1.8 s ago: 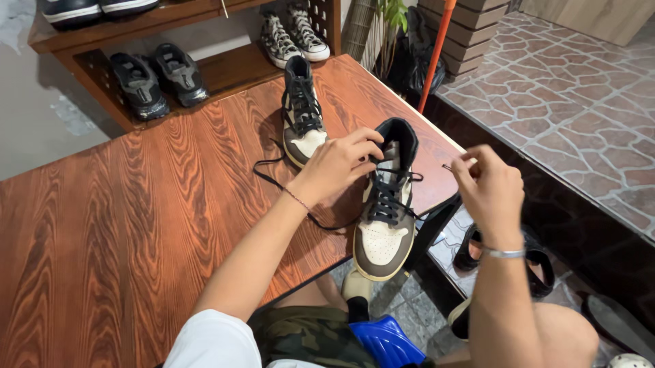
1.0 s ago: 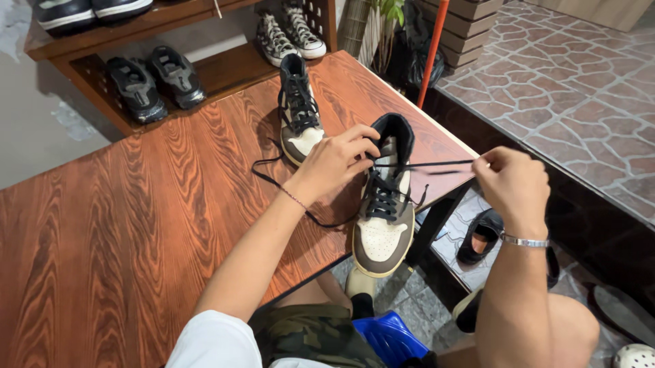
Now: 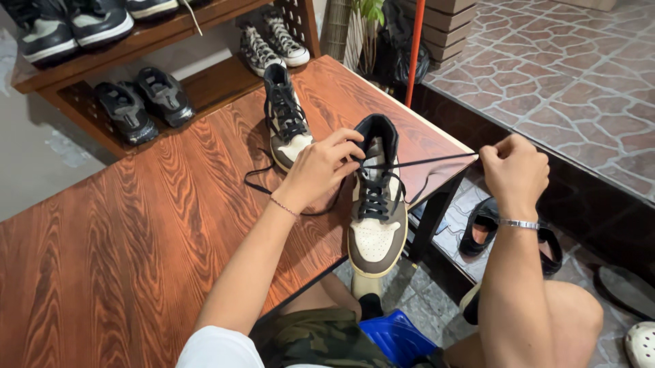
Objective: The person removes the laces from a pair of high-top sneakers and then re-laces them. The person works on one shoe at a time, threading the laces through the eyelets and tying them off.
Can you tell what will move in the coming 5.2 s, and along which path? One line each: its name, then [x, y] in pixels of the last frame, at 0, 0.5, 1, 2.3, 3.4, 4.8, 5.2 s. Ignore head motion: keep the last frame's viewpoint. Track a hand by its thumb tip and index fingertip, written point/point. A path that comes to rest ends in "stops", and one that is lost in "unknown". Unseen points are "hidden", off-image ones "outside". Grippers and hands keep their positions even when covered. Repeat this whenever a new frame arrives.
brown and white high-top sneaker: [377, 200] [381, 202] [386, 204] [392, 202] [400, 202] [387, 199] [388, 199]
black shoelace: [377, 189] [379, 197] [391, 194] [387, 201] stops
left hand: [355, 166]/[355, 157] [367, 171]/[372, 165] [375, 174]/[374, 168] [412, 85]/[400, 85] [392, 191]/[387, 186] [390, 180]/[386, 179] [389, 180]/[382, 182]
right hand: [490, 149]/[496, 150] [411, 179]/[414, 173] [426, 208]/[437, 208] [434, 165]/[430, 149] [395, 182]/[405, 182] [398, 196]/[406, 193] [421, 177]/[424, 170]

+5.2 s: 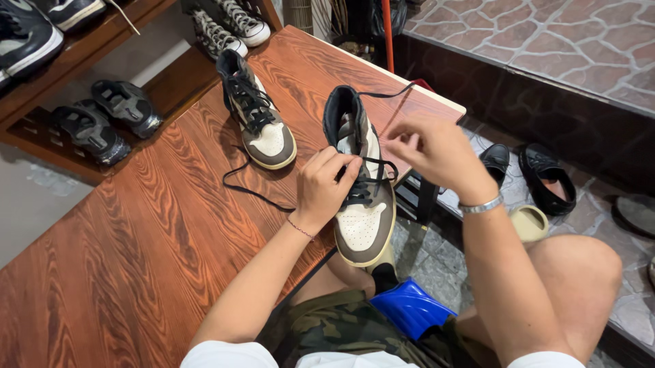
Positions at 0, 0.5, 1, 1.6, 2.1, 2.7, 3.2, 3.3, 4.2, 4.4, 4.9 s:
black shoelace: [362, 182] [362, 181] [361, 185] [363, 182] [359, 189] [355, 191] [354, 188] [353, 189] [328, 181] [329, 180] [339, 194]
left hand: [359, 161]/[352, 163] [359, 161]/[353, 162] [359, 161]/[353, 163] [359, 162]/[350, 165] [357, 161]/[352, 163] [313, 153]/[313, 142] [342, 171]/[342, 162] [341, 173]/[340, 166] [206, 186]/[210, 193] [188, 174]/[199, 174] [314, 171]/[312, 160]
right hand: [393, 150]/[396, 141] [434, 151]/[442, 147] [376, 165]/[380, 158] [388, 154]/[389, 147] [448, 139]/[454, 135] [359, 166]/[361, 159] [353, 166]/[359, 170] [352, 162]/[354, 170] [355, 169]/[349, 167] stops

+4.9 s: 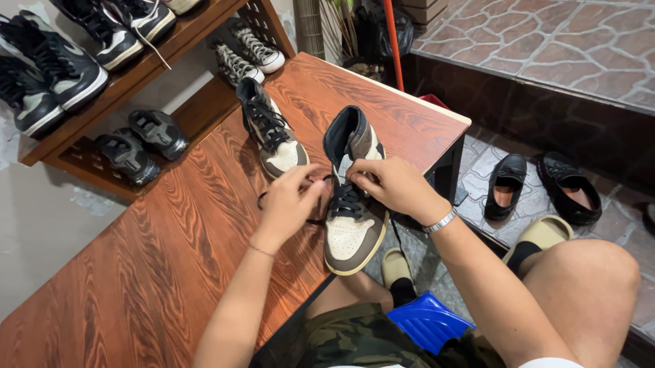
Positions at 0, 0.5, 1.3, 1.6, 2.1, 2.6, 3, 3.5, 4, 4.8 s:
brown and white high-top sneaker: [354, 194] [355, 194] [377, 214] [378, 213] [374, 211] [372, 209] [372, 209] [372, 209] [363, 203] [351, 187]
black shoelace: [344, 201] [343, 204] [368, 200] [386, 188] [373, 213] [375, 220] [368, 208] [365, 210] [360, 207] [353, 202]
left hand: [320, 180]/[318, 171] [262, 177]/[250, 163] [323, 135]/[333, 128] [333, 89]/[337, 77] [347, 83]/[352, 71] [410, 181]/[409, 116] [362, 117]/[366, 75] [252, 65]/[253, 58] unknown
right hand: [353, 179]/[350, 176] [354, 180]/[351, 178] [373, 205]/[366, 194] [412, 138]/[417, 153] [397, 209]/[403, 202] [411, 193]/[407, 185] [453, 111]/[458, 101] [386, 158]/[383, 146] [380, 193]/[375, 180] [350, 160]/[356, 120]

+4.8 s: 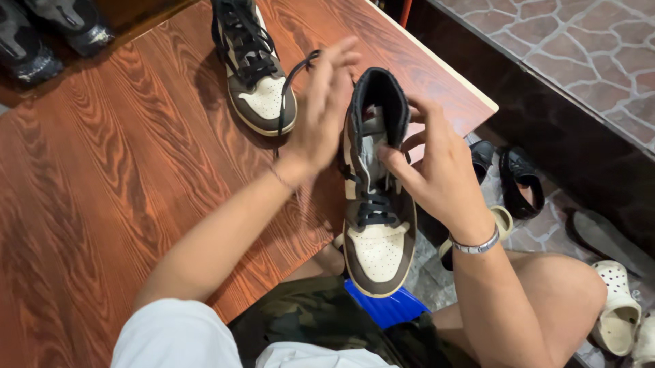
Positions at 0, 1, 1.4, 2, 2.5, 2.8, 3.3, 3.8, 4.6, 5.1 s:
brown and white high-top sneaker: [377, 188] [414, 126] [413, 132] [412, 137] [413, 137] [412, 137] [412, 134] [413, 136] [408, 142] [412, 136]
black shoelace: [375, 210] [375, 210] [413, 138] [415, 133] [417, 137] [413, 139] [418, 128] [413, 140] [416, 142] [424, 122]
left hand: [348, 80]/[351, 49] [396, 102]/[407, 88] [398, 120]/[397, 111] [396, 125]/[395, 117] stops
right hand: [385, 152]/[410, 101] [445, 92]/[440, 89] [405, 127]/[405, 126] [434, 120]/[434, 109] [468, 117]/[468, 117] [428, 126]/[428, 116] [505, 85]/[508, 82] [418, 133]/[420, 125] [411, 132]/[416, 122] [507, 88]/[511, 86]

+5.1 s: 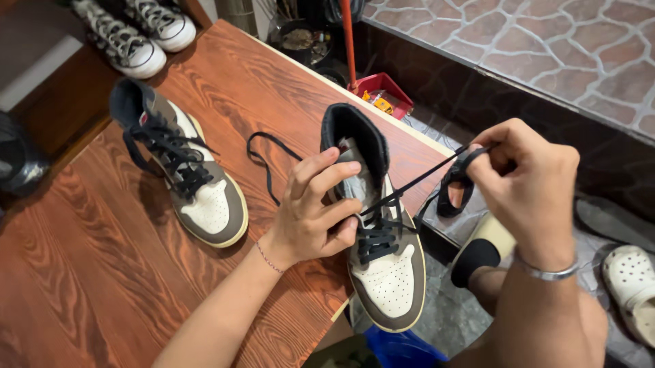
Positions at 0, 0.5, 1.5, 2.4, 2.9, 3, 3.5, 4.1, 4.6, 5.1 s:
brown and white high-top sneaker: [375, 221] [368, 221] [373, 220] [376, 221] [377, 225] [371, 226] [357, 230] [343, 242] [341, 237] [348, 231]
black shoelace: [381, 215] [364, 236] [370, 231] [379, 234] [381, 244] [381, 244] [356, 248] [340, 260] [341, 242] [337, 225]
left hand: [354, 217]/[354, 205] [353, 216]/[351, 205] [354, 218]/[350, 207] [358, 212]/[356, 205] [365, 218]/[358, 211] [360, 220]/[353, 214] [352, 219]/[341, 213] [342, 229]/[334, 221] [312, 219]/[319, 184] [266, 177]/[268, 165]
right hand: [468, 152]/[473, 148] [380, 221]/[367, 199] [378, 219]/[370, 185] [449, 182]/[476, 132] [393, 226]/[380, 190] [389, 228]/[374, 196] [382, 225]/[372, 212] [359, 233]/[357, 224] [372, 221]/[369, 208] [375, 209]/[371, 198]

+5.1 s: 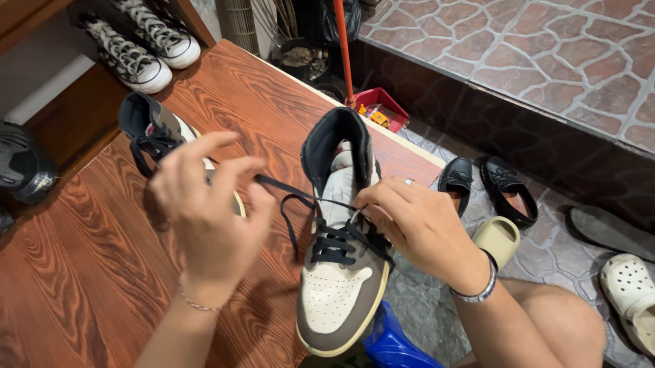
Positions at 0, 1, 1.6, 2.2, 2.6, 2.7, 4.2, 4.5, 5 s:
brown and white high-top sneaker: [340, 233] [341, 234] [350, 227] [363, 209] [365, 210] [365, 210] [364, 211] [363, 215] [357, 207]
black shoelace: [327, 227] [337, 245] [344, 241] [349, 222] [361, 225] [361, 225] [354, 221] [357, 232] [353, 225]
left hand: [260, 183]/[263, 171] [327, 217]/[317, 216] [339, 215]/[333, 202] [206, 148]/[192, 152] [323, 200]/[312, 195] [342, 214]/[333, 204] [298, 29]/[289, 16] [354, 177]/[349, 176] [353, 224]/[349, 196]
right hand: [365, 211]/[361, 201] [366, 215]/[359, 205] [374, 210]/[367, 199] [389, 192]/[385, 185] [395, 202]/[389, 193] [392, 212]/[396, 191] [404, 219]/[399, 206] [380, 227]/[372, 215] [373, 224]/[378, 212]

